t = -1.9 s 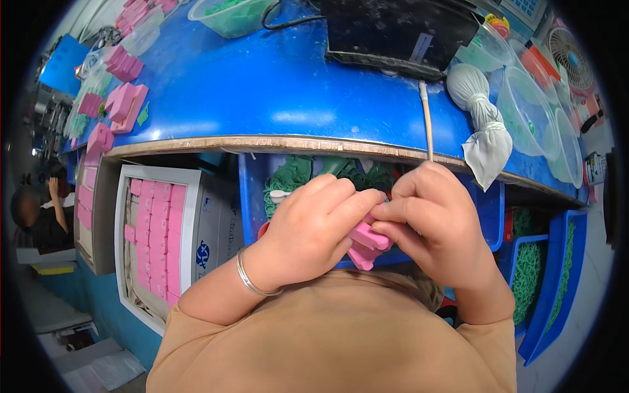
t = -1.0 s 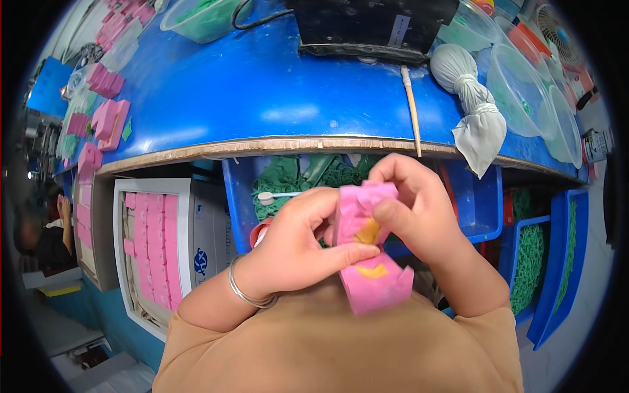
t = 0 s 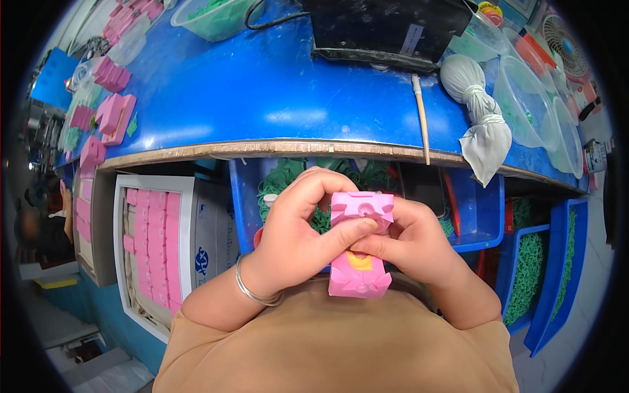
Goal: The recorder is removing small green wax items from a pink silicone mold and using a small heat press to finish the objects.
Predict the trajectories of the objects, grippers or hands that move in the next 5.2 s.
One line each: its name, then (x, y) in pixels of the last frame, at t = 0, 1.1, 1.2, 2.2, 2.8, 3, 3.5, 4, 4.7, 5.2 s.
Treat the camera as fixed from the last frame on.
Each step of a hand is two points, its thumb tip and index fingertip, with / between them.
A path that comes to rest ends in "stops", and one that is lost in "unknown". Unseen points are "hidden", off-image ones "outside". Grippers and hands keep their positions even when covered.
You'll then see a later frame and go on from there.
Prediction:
pink silicone mold: (361, 244) (371, 218) (368, 211) (364, 221) (249, 99) (245, 127) (342, 133) (315, 144) (357, 128) outside
pink silicone mold: hidden hidden hidden hidden outside outside outside (234, 66) (234, 66) (261, 85)
clear plastic plate: hidden hidden hidden hidden outside outside (351, 168) (335, 191) (353, 212) outside
left hand: (366, 221)/(355, 196) (359, 216)/(375, 179) (354, 211)/(370, 173) (355, 249)/(372, 192) (262, 145)/(249, 69) (246, 170)/(247, 89) (343, 197)/(332, 56) (318, 197)/(297, 132) (265, 113)/(226, 73) (295, 105)/(253, 60)
right hand: (355, 245)/(350, 219) (383, 220)/(390, 194) (391, 216)/(399, 191) (364, 245)/(375, 197) outside (491, 7)/(443, 11) (396, 232)/(348, 183) (370, 265)/(336, 212) (432, 275)/(377, 208) (505, 7)/outside

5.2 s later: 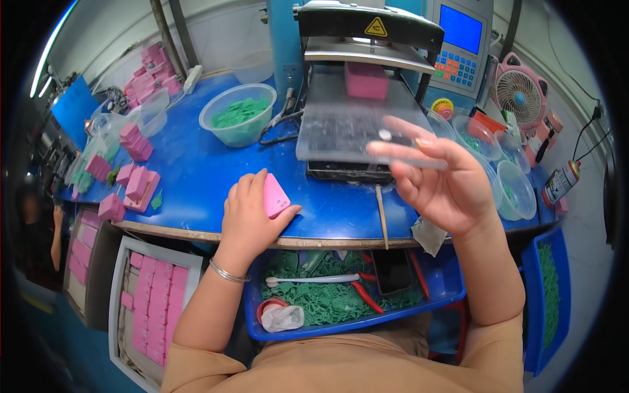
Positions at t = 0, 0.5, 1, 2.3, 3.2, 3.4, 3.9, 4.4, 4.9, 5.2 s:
pink silicone mold: (273, 196) (275, 197) (273, 195) (127, 275) hidden hidden hidden hidden hidden hidden
pink silicone mold: hidden hidden hidden (138, 259) (113, 264) (191, 249) (324, 297) (318, 299) (312, 273) (334, 279)
clear plastic plate: (364, 123) (368, 110) (369, 110) hidden hidden hidden (358, 112) stops
small pink and yellow mold insert: hidden hidden hidden hidden hidden hidden hidden (339, 291) (379, 217) (379, 217)
green wax ring: hidden hidden hidden hidden hidden hidden hidden hidden (319, 274) (344, 275)
left hand: (294, 209)/(264, 171) (287, 209)/(260, 171) (283, 208)/(257, 171) (138, 275)/(126, 276) (103, 262)/(119, 260) (185, 249)/(190, 229) (355, 326)/(340, 277) (330, 298)/(311, 285) (319, 288)/(314, 240) (342, 314)/(321, 253)
right hand: (428, 132)/(391, 123) (409, 117)/(382, 144) (402, 117)/(381, 144) (346, 252)/(338, 226) (337, 253)/(329, 229) (330, 275)/(327, 272) (324, 295)/(328, 279) (348, 286)/(341, 303) (384, 232)/(361, 242) (360, 260)/(340, 259)

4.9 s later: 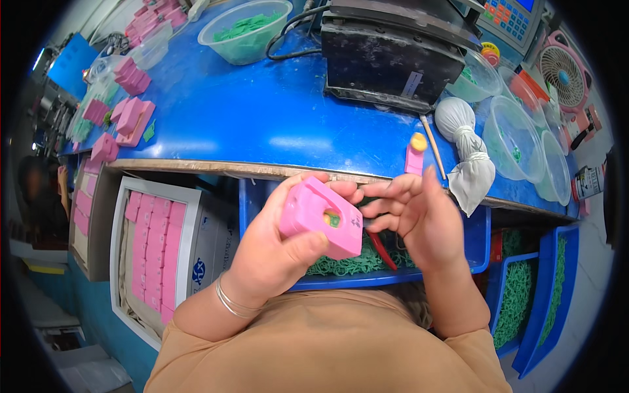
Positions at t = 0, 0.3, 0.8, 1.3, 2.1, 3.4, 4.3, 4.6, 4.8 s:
pink silicone mold: (322, 218) (351, 229) (344, 246) (326, 251) (332, 247) (343, 252) (323, 215) (298, 119) (296, 122)
green wax ring: (332, 220) (363, 225) (349, 231) (335, 236) (339, 234) (345, 245) (394, 211) (392, 181) (373, 195)
left hand: (330, 241)/(328, 174) (356, 279)/(337, 192) (347, 238)/(363, 222) (289, 176)/(343, 195) (306, 181)/(351, 201) (324, 205)/(361, 203) (331, 220)/(317, 166) (316, 148)/(289, 110) (352, 212)/(343, 171)
right hand: (418, 175)/(387, 183) (386, 207)/(359, 202) (365, 258)/(376, 238) (345, 248)/(349, 219) (364, 230)/(366, 216) (361, 246)/(363, 238) (393, 224)/(392, 217) (415, 202)/(388, 175) (396, 218)/(380, 174)

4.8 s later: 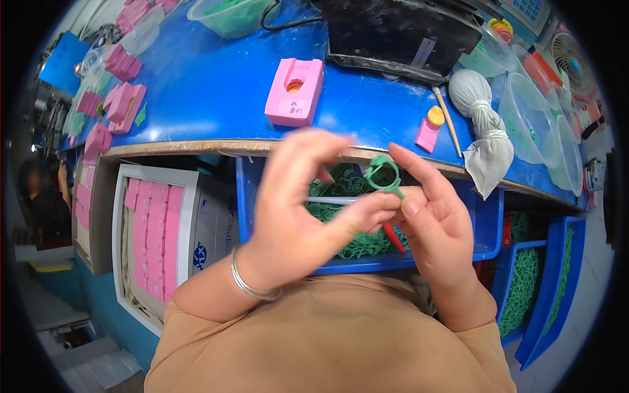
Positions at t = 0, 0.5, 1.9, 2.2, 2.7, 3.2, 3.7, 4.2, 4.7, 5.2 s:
pink silicone mold: (294, 92) (294, 92) (294, 92) (294, 92) (294, 92) (294, 92) (313, 126) (288, 134) (315, 167) (296, 216)
green wax ring: (382, 174) (381, 245) (381, 220) (381, 222) (384, 196) hidden hidden hidden hidden hidden
white cloth powder pouch: (484, 121) (484, 121) (484, 121) (484, 121) (484, 121) (484, 121) (484, 121) (484, 121) (484, 121) (497, 116)
left hand: (359, 192)/(348, 147) (366, 230)/(382, 218) (368, 244)/(367, 215) (369, 243)/(364, 221) (334, 200)/(352, 215) (311, 163)/(306, 135) (293, 150)/(317, 89) (296, 155)/(273, 101) (306, 152)/(314, 120) (282, 153)/(318, 168)
right hand: (407, 200)/(389, 150) (371, 211)/(361, 170) (380, 227)/(384, 217) (380, 225)/(382, 215) (398, 200)/(394, 206) (589, 173)/(584, 174) (585, 132)/(584, 127) (577, 120)/(579, 121) (371, 278)/(372, 229) (490, 164)/(505, 131)

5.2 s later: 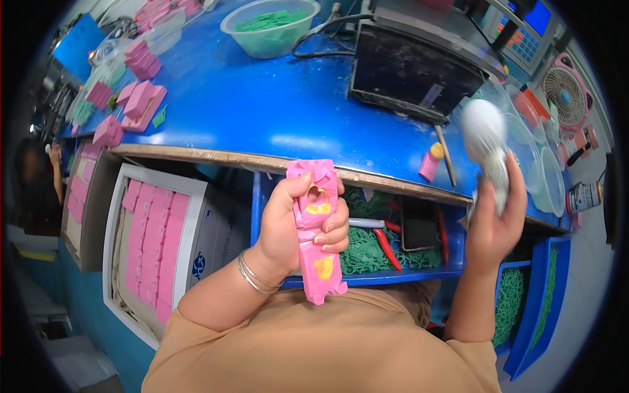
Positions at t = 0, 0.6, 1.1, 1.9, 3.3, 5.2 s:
pink silicone mold: (317, 231) (344, 247) (366, 237) (373, 281) (376, 259) (379, 238)
small pink and yellow mold insert: (431, 162) (431, 162) (431, 170) (379, 266) hidden hidden
white cloth powder pouch: (489, 152) (470, 147) (476, 159) stops
left hand: (306, 174)/(338, 190) (352, 252)/(362, 224) (338, 232)/(363, 203) (362, 267)/(377, 245) (378, 230)/(376, 217) (375, 242)/(383, 207)
right hand: (481, 191)/(495, 164) (474, 173)/(473, 142) (441, 181)/(439, 168) (367, 278)/(396, 248) (365, 261)/(360, 241) unknown

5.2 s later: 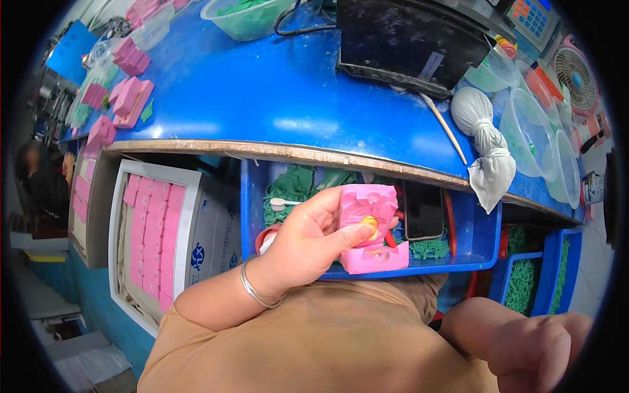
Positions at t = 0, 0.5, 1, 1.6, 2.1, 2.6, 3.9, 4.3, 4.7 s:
pink silicone mold: (371, 228) (375, 229) (373, 235) (359, 235) (376, 222) (369, 227) (381, 245) (365, 230) (359, 241)
left hand: (369, 232)/(380, 192) (372, 233)/(384, 194) (372, 238)/(384, 191) (355, 225)/(369, 181) (348, 217)/(375, 181) (376, 249)/(383, 195) (375, 284)/(390, 197) (375, 261)/(358, 188) (363, 208)/(358, 223)

